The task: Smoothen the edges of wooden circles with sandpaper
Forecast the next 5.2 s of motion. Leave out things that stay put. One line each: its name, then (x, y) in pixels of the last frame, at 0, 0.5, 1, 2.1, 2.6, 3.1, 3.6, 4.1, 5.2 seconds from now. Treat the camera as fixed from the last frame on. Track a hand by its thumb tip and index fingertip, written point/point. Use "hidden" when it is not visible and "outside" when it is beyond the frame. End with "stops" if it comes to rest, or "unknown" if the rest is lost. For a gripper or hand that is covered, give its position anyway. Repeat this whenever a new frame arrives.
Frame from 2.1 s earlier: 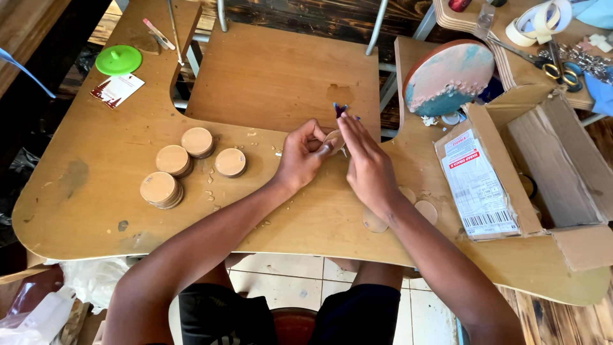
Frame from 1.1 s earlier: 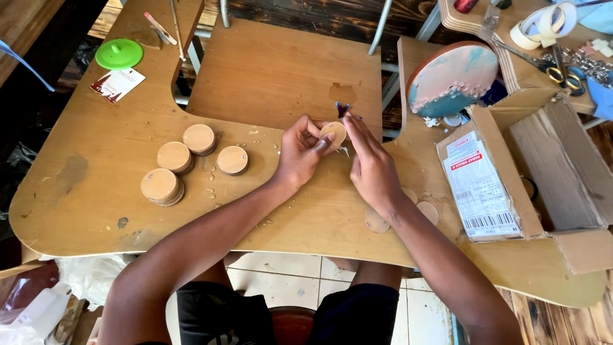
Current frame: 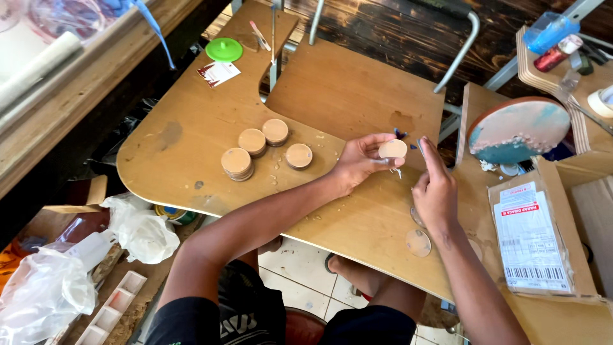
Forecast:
wooden circle: (393, 149) (371, 163) (295, 187) (293, 184) (296, 183) (297, 179) (297, 184) (308, 153) (305, 153)
small folded piece of sandpaper: (420, 145) (420, 147) (417, 147) (430, 148) (432, 148) (428, 150) (429, 148) (430, 148) (447, 146)
left hand: (402, 164)/(394, 138) (373, 179)/(371, 152) (300, 202)/(291, 175) (294, 198)/(292, 179) (304, 195)/(299, 178) (306, 195)/(298, 173) (302, 193)/(291, 173) (314, 166)/(303, 141) (381, 217)/(384, 201)
right hand: (431, 172)/(421, 140) (432, 169)/(420, 139) (427, 169)/(416, 141) (440, 168)/(430, 138) (441, 168)/(430, 139) (437, 167)/(426, 140) (438, 165)/(425, 139) (438, 164)/(425, 139) (457, 163)/(446, 134)

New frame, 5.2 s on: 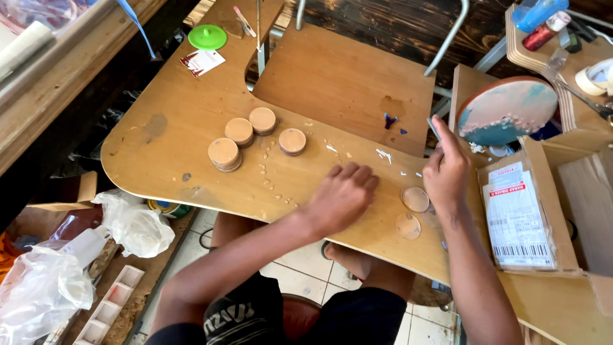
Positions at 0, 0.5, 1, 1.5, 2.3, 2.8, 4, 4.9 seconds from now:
wooden circle: (415, 199) (419, 200) (420, 186) (406, 184) (390, 198) (398, 192) (395, 167) (391, 152)
small folded piece of sandpaper: (433, 128) (440, 132) (441, 129) (436, 131) (437, 132) (434, 132) (413, 139) (412, 138)
left hand: (370, 201)/(373, 185) (413, 209)/(422, 196) (415, 192)/(434, 179) (400, 192)/(416, 174) (378, 201)/(406, 197) (394, 197)/(395, 197) (394, 171)/(398, 158) (389, 153)/(389, 142)
right hand: (443, 145)/(432, 116) (448, 152)/(441, 123) (450, 147)/(441, 118) (445, 147)/(434, 120) (445, 148)/(436, 120) (444, 152)/(435, 123) (423, 154)/(412, 128) (421, 152)/(409, 130)

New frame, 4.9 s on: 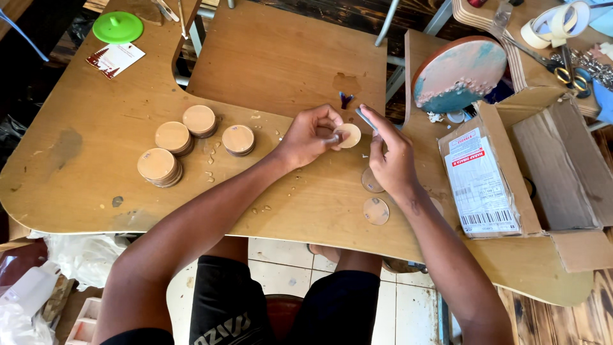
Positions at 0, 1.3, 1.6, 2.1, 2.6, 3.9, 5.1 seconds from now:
wooden circle: (348, 135) (349, 132) (348, 134) (346, 130) (344, 129) hidden (338, 127)
small folded piece of sandpaper: (366, 119) (360, 118) (358, 119) (354, 119) (351, 114) hidden hidden
left hand: (347, 136)/(345, 124) (347, 129)/(335, 130) (350, 138)/(337, 125) (347, 135)/(337, 124) (345, 133)/(334, 130) (344, 133)/(334, 132) (342, 132)/(330, 128)
right hand: (378, 132)/(361, 110) (367, 133)/(360, 103) (366, 134)/(357, 105) (366, 135)/(353, 107) (367, 141)/(354, 110) (355, 145)/(333, 118) (357, 140)/(344, 109)

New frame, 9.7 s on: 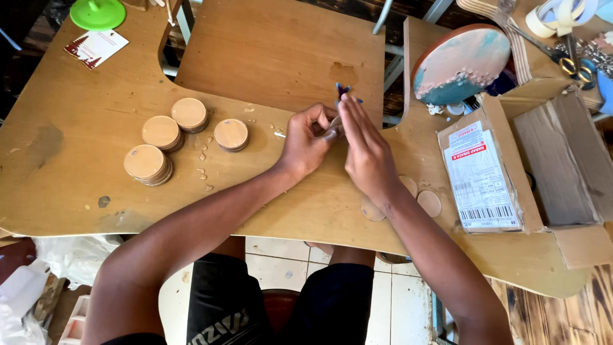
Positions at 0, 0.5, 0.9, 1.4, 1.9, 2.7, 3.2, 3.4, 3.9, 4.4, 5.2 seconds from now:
wooden circle: (335, 125) (333, 125) (334, 111) (338, 122) (340, 121) (333, 122) stops
left hand: (341, 128)/(327, 129) (344, 127)/(328, 128) (339, 113)/(326, 108) (345, 126)/(331, 126) (347, 124)/(333, 126) (342, 126)/(328, 126) (340, 121)/(333, 108) (342, 120)/(333, 119) (343, 120)/(328, 123) (337, 121)/(324, 125) (342, 120)/(327, 124)
right hand: (355, 132)/(339, 103) (355, 134)/(338, 103) (367, 130)/(354, 97) (359, 131)/(346, 101) (363, 136)/(352, 101) (350, 133)/(334, 107) (353, 136)/(335, 105) (359, 129)/(343, 102) (354, 129)/(339, 102) (348, 133)/(328, 110) (355, 132)/(333, 105)

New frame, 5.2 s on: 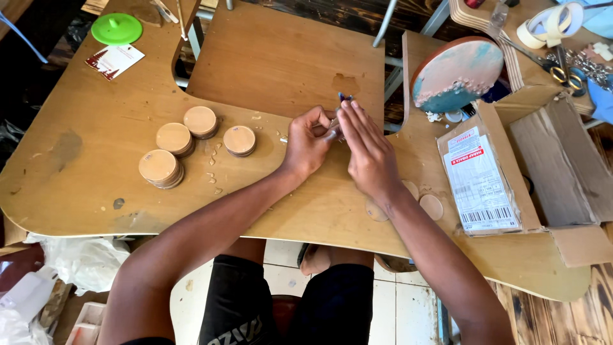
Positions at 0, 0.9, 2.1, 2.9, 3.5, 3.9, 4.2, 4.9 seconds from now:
left hand: (345, 126)/(331, 130) (343, 129)/(328, 130) (338, 131)/(324, 126) (347, 122)/(342, 117) (341, 123)/(334, 117) (337, 118)/(330, 115) (337, 123)/(329, 118) (335, 124)/(328, 120)
right hand: (358, 136)/(337, 111) (354, 140)/(333, 117) (351, 148)/(327, 123) (366, 143)/(350, 110) (362, 139)/(343, 111) (362, 141)/(349, 108) (358, 140)/(339, 110) (355, 143)/(331, 118)

